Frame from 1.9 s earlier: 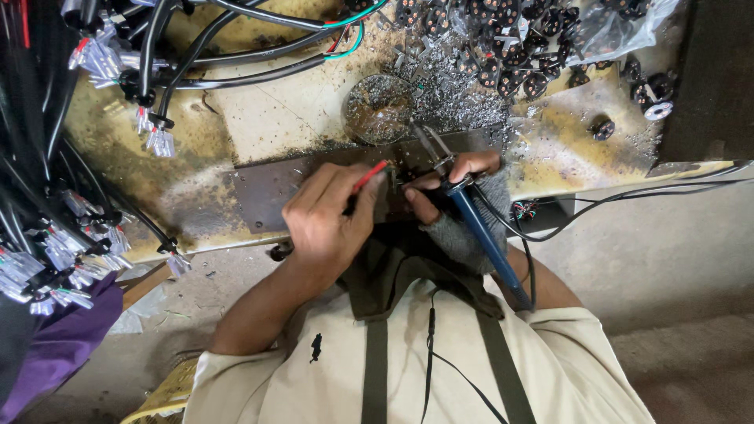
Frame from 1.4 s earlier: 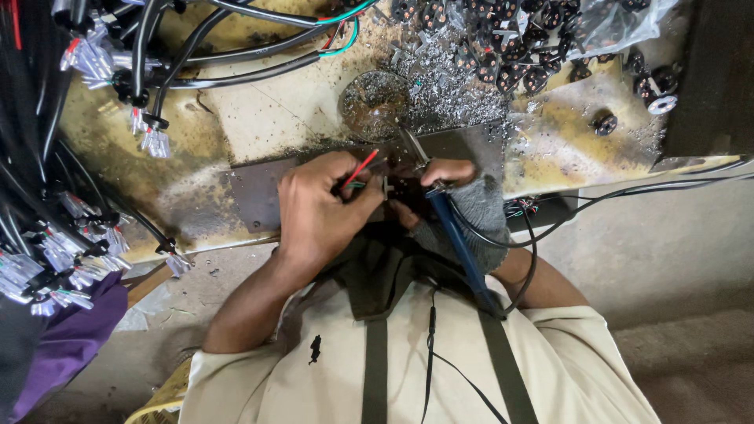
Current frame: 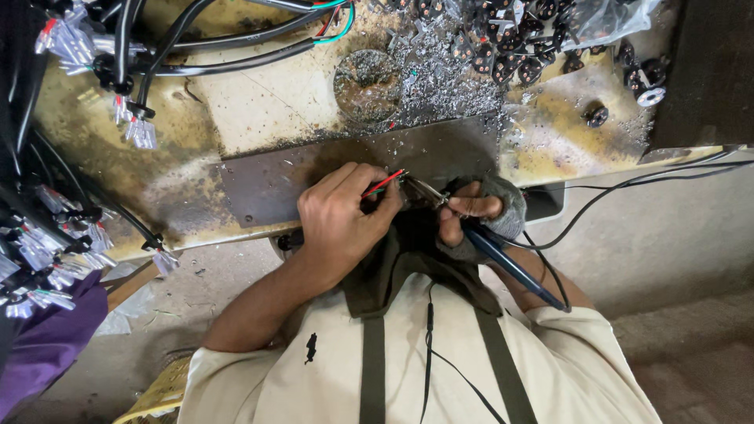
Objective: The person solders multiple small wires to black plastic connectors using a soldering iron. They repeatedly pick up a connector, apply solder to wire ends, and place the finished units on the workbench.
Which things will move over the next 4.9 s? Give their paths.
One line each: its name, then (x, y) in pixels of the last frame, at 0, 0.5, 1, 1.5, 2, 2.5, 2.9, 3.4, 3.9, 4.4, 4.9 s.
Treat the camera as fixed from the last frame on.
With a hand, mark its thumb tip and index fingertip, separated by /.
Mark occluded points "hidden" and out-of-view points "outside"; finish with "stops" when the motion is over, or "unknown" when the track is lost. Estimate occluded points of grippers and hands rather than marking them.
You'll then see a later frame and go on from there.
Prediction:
blue soldering iron: (485, 245) (460, 262) (483, 258) (463, 270) (467, 207) (479, 204) (470, 202) (455, 203) (463, 208) (442, 201) (435, 207)
black cable with colored wires: (362, 198) (364, 200) (365, 199) (368, 201) (366, 194) (368, 193) (368, 199) (337, 180) (336, 178) (360, 196) (355, 203)
round black plastic connector: (398, 192) (397, 193) (399, 192) (399, 193) (397, 184) (396, 181) (405, 187) (371, 174) (380, 185) (390, 188) (394, 179)
left hand: (392, 182)/(379, 182) (392, 186)/(380, 185) (396, 188)/(383, 185) (395, 185)/(384, 185) (392, 186)/(378, 182) (398, 184)/(381, 180) (389, 181)/(385, 173) (352, 148)/(349, 159) (366, 163)/(354, 171) (375, 172)/(367, 180) (386, 179)/(381, 180)
right hand: (449, 208)/(467, 193) (435, 228)/(449, 223) (448, 217)/(449, 223) (434, 239)/(441, 240) (419, 183)/(451, 172) (407, 183)/(416, 174) (408, 168)/(420, 163) (397, 169)/(407, 169) (394, 201)/(414, 190) (402, 173)/(420, 175) (390, 204)/(414, 171)

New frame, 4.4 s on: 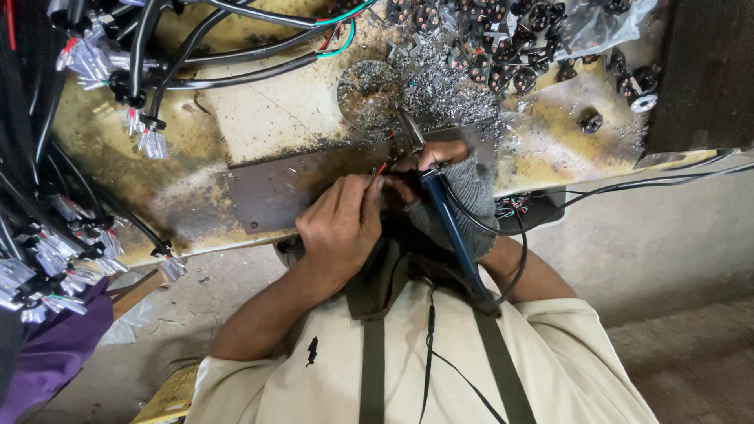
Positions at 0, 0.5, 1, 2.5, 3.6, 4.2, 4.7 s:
blue soldering iron: (443, 207) (436, 213) (434, 217) (465, 261) (480, 250) (524, 155) (517, 118)
round black plastic connector: (391, 194) (394, 185) (382, 189) (393, 190) (392, 185) (389, 179) (391, 177)
left hand: (376, 179)/(368, 187) (387, 186)/(383, 187) (377, 199)/(369, 195) (390, 190)/(373, 195) stops
right hand: (403, 180)/(420, 182) (391, 211)/(415, 178) (392, 214)/(408, 191) (430, 238)/(438, 236) (449, 224)/(459, 215) (460, 140)/(479, 127) (490, 72)/(507, 62)

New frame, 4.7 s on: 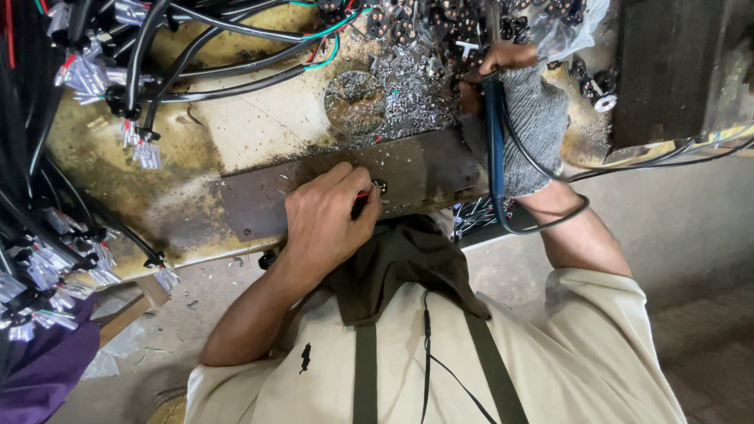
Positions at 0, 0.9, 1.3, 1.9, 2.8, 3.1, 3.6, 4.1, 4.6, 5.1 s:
blue soldering iron: (494, 124) (490, 144) (451, 201) (442, 194) (441, 209) (497, 191) (454, 208) stops
black cable with colored wires: (357, 205) (365, 206) (364, 208) (275, 139) (245, 11) stops
black cable with colored wires: hidden hidden hidden hidden (9, 290) (379, 216) (359, 235) (345, 214) (359, 213) (336, 216)
round black plastic connector: (378, 187) (384, 184) (383, 189) (355, 82) (329, 0) (329, 0) (329, 0) (329, 0) (329, 0) hidden
round black plastic connector: hidden (439, 139) (402, 181) (395, 172) stops
left hand: (375, 192)/(361, 195) (381, 187)/(366, 193) (377, 191)/(362, 195) (263, 162)/(248, 147) outside (340, 250)/(349, 228) (372, 233)/(365, 235) (368, 193)/(366, 183) (376, 209)/(369, 200) (370, 196)/(364, 195)
right hand: (465, 83)/(480, 72) (434, 149)/(470, 87) (398, 188)/(434, 158) (388, 179)/(425, 151) (399, 187)/(421, 177) (466, 164)/(490, 145) (401, 187)/(431, 170) (393, 189)/(414, 172) (386, 190)/(394, 189) (398, 187)/(425, 173)

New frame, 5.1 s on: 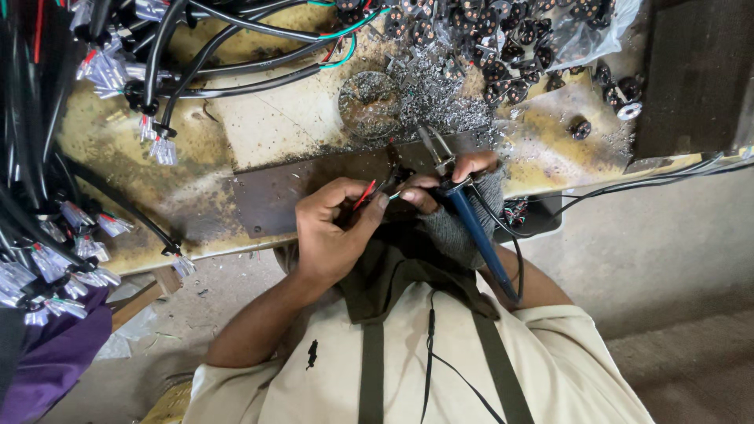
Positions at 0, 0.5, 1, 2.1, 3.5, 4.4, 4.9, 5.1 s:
blue soldering iron: (465, 214) (459, 218) (445, 223) (485, 254) (492, 253) hidden hidden hidden
black cable with colored wires: (346, 214) (332, 166) (351, 210) (365, 200) (366, 195) (365, 188) stops
round black plastic connector: (402, 174) (401, 177) (401, 192) (396, 193) (395, 186) stops
left hand: (381, 197)/(376, 195) (354, 149)/(343, 146) (383, 193)/(375, 193) (391, 191)/(385, 185) (395, 187)/(386, 180) (393, 185)/(377, 182) stops
right hand: (410, 188)/(438, 175) (420, 188)/(443, 180) (404, 205)/(430, 184) (442, 219)/(459, 210) (437, 221)/(451, 204) unknown

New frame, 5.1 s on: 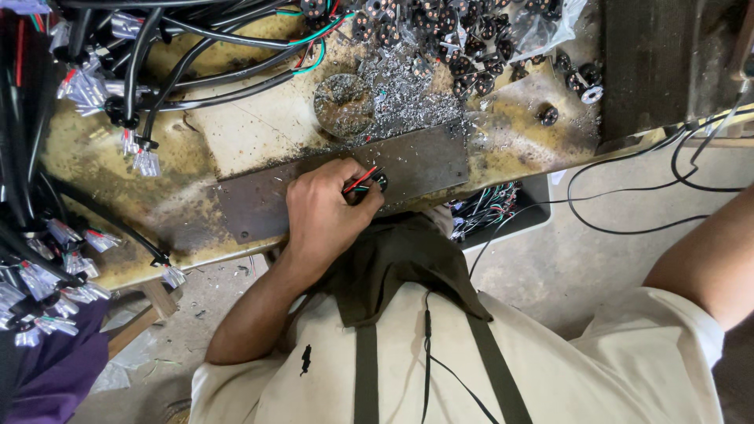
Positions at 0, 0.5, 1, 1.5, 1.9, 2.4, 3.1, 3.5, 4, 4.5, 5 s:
blue soldering iron: hidden (488, 217) (424, 227) (443, 208) (450, 188) (446, 197) (439, 201) (424, 214) (422, 222) (442, 223) (470, 255)
black cable with colored wires: (346, 192) (346, 197) (349, 200) (336, 212) (352, 209) (343, 218) (318, 161) (326, 213) (328, 223) (347, 210) (350, 212)
round black plastic connector: (378, 181) (378, 182) (369, 189) (374, 176) (376, 187) (368, 191) (359, 155) (373, 195) (365, 196) (370, 193) (373, 194)
left hand: (375, 185)/(360, 185) (374, 191)/(358, 188) (383, 195)/(356, 190) (371, 195)/(364, 184) (367, 197)/(366, 187) (362, 194)/(358, 192) (334, 142)/(323, 154) (346, 188)/(341, 195) (364, 212)/(362, 209) (368, 197)/(355, 198) (371, 197)/(357, 204)

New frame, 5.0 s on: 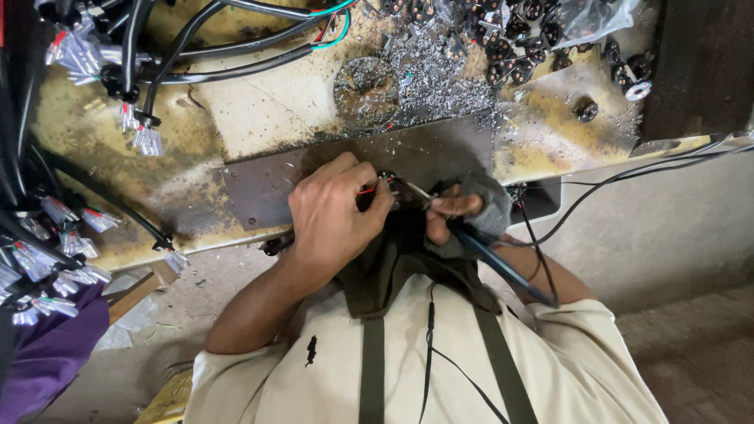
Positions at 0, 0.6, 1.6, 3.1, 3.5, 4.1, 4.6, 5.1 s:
blue soldering iron: (477, 245) (486, 243) (480, 245) (451, 223) (506, 136) (454, 191) stops
black cable with colored wires: (360, 198) (362, 198) (361, 198) (364, 193) (370, 193) (376, 191) (278, 10) (278, 10)
round black plastic connector: (386, 180) (387, 180) (387, 180) (389, 174) (393, 170) (389, 166) outside outside
round black plastic connector: hidden hidden hidden hidden (452, 123) (411, 163) (401, 155) (396, 156)
left hand: (384, 183)/(369, 190) (386, 183)/(368, 189) (384, 184)/(368, 189) (384, 179)/(368, 184) (389, 176)/(373, 183) (389, 177)/(374, 173) (227, 103)/(225, 43) (113, 167)/(91, 194)
right hand: (429, 202)/(426, 211) (436, 208)/(439, 203) (435, 208)/(437, 206) (445, 162)/(428, 139) (444, 136)/(473, 96) (403, 170)/(437, 146) (400, 161)/(441, 140) (396, 162)/(435, 144)

